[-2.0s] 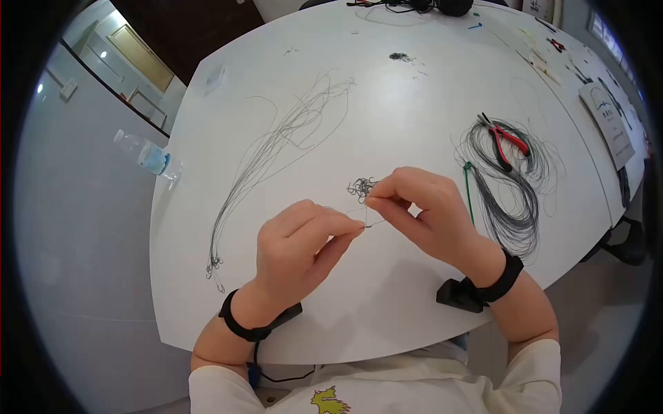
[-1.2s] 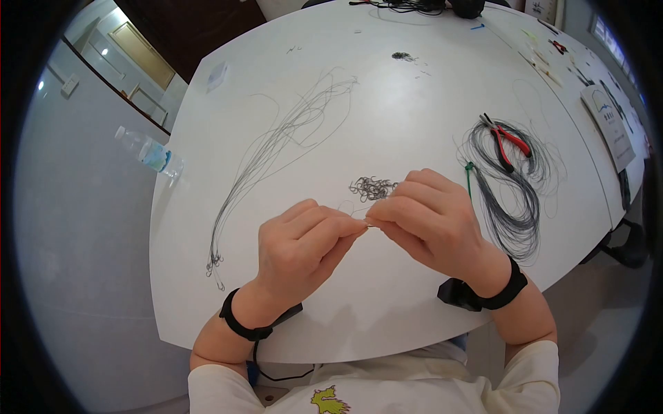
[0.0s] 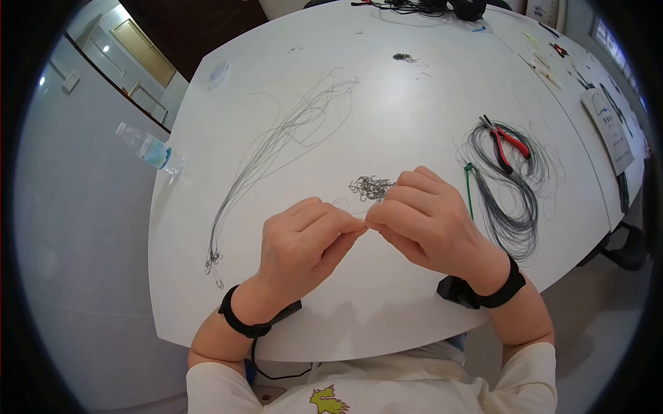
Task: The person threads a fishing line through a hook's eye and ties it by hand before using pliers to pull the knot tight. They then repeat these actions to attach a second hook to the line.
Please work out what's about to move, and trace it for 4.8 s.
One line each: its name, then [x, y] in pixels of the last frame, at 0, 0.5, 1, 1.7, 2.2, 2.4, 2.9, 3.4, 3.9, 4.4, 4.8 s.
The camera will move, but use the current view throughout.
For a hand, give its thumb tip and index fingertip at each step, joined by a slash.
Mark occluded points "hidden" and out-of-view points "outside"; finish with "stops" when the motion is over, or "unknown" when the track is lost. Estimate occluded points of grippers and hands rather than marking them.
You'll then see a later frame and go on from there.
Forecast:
small metal fishing hook: [368, 226] [350, 211] [201, 144] [334, 222] [360, 223] [357, 219] [362, 222] stops
single strand of fishing line: [352, 212] [352, 215] [304, 203] [355, 217] [368, 266] [370, 264] [372, 263] [374, 264] [377, 262] stops
left hand: [355, 226]/[354, 226] [340, 218]/[341, 218] [191, 156]/[206, 143] [321, 223]/[321, 218] [349, 230]/[347, 225] [346, 227]/[344, 222] [351, 229]/[348, 225] stops
right hand: [382, 223]/[386, 221] [361, 225]/[370, 226] [379, 210]/[389, 212] [394, 177]/[390, 178] [376, 229]/[379, 219] [379, 231]/[380, 226] [377, 227]/[382, 217] [382, 227]/[383, 221] [379, 224]/[380, 215] [375, 225]/[368, 219] [373, 223]/[367, 219]

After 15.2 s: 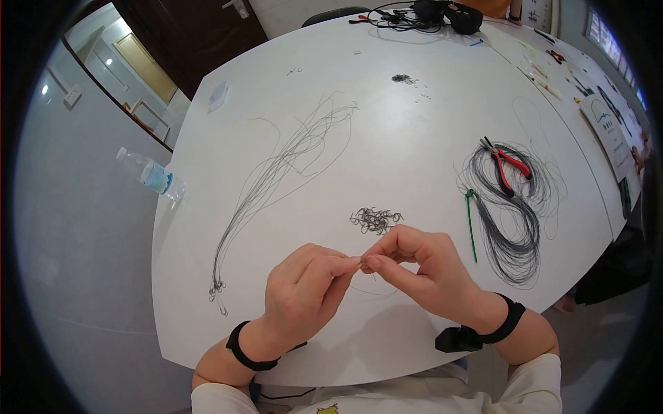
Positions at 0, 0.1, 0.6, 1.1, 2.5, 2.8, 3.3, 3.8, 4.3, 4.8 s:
red-handled pliers: [501, 160] [501, 160] [501, 160] [501, 160] [409, 261] [409, 263] [407, 265] [453, 242] [609, 203] [607, 222]
small metal fishing hook: [362, 260] [361, 259] [361, 260] [346, 249] [350, 244] [347, 244] [348, 247] [337, 232] [318, 218] [321, 218]
single strand of fishing line: [375, 294] [375, 294] [374, 294] [382, 297] [373, 301] [371, 302] [372, 302] [378, 221] [434, 192] [415, 206]
left hand: [349, 264]/[351, 263] [348, 263]/[350, 263] [348, 265]/[350, 264] [333, 254]/[332, 255] [340, 249]/[339, 250] [337, 250]/[337, 249] [339, 252]/[337, 250] [329, 240]/[326, 242] [309, 223]/[310, 225] [314, 220]/[316, 224]
right hand: [372, 262]/[370, 261] [371, 259]/[369, 261] [373, 260]/[369, 260] [399, 257]/[404, 254] [418, 286]/[424, 248] [418, 289]/[425, 252] [415, 287]/[420, 254] [456, 270]/[462, 237] [606, 218]/[612, 204] [606, 236]/[609, 226]

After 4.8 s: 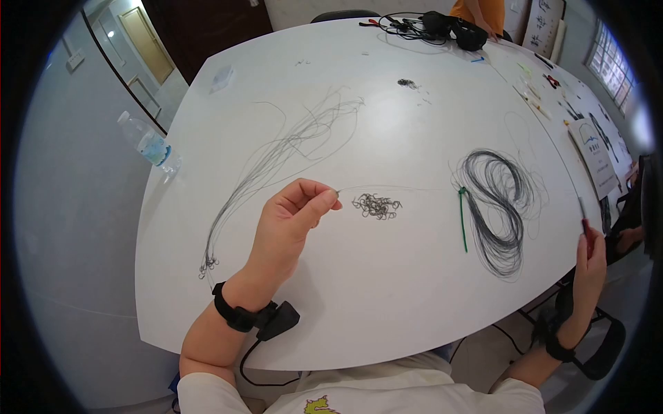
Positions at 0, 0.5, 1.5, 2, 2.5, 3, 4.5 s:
red-handled pliers: [586, 227] [442, 226] [415, 233] [437, 228] [441, 231] [498, 178] [497, 196]
small metal fishing hook: [338, 193] [351, 205] [357, 213] [349, 205] [349, 207] [358, 211] [373, 232]
single strand of fishing line: [425, 188] [396, 238] [390, 246] [399, 243] [400, 244] [398, 259] [395, 259]
left hand: [332, 194]/[332, 199] [337, 206]/[339, 214] [350, 214]/[352, 218] [339, 206]/[342, 208] [341, 206]/[344, 208] [350, 216]/[350, 217] [362, 237]/[359, 235]
right hand: [585, 238]/[588, 230] [448, 260]/[462, 216] [427, 260]/[434, 222] [445, 252]/[455, 220] [447, 255]/[459, 224] [496, 191]/[504, 177] [392, 237]/[397, 236]

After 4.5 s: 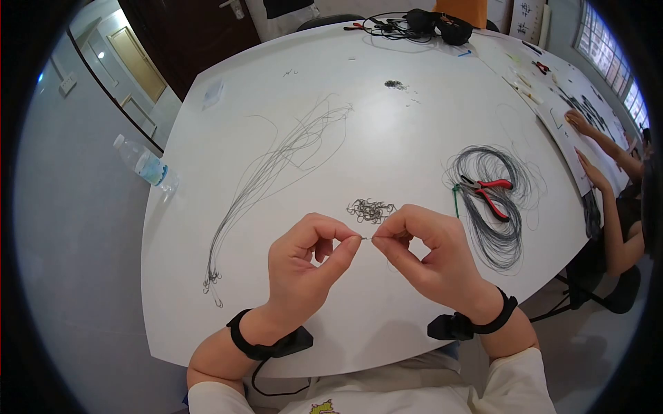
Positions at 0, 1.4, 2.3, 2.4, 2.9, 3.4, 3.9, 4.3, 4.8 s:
small metal fishing hook: [364, 238] [367, 238] [367, 243] [370, 244] [368, 239] [365, 239] [366, 242] [366, 245] [373, 226]
single strand of fishing line: [387, 263] [393, 266] [395, 270] [396, 271] [396, 268] [396, 270] [393, 268] [382, 243] [390, 235]
left hand: [354, 243]/[350, 241] [355, 242]/[359, 234] [351, 248]/[357, 240] [350, 250]/[359, 241] [353, 242]/[350, 240] [356, 242]/[352, 244] [360, 245]/[357, 246] [363, 248]/[358, 253] [353, 244]/[354, 237]

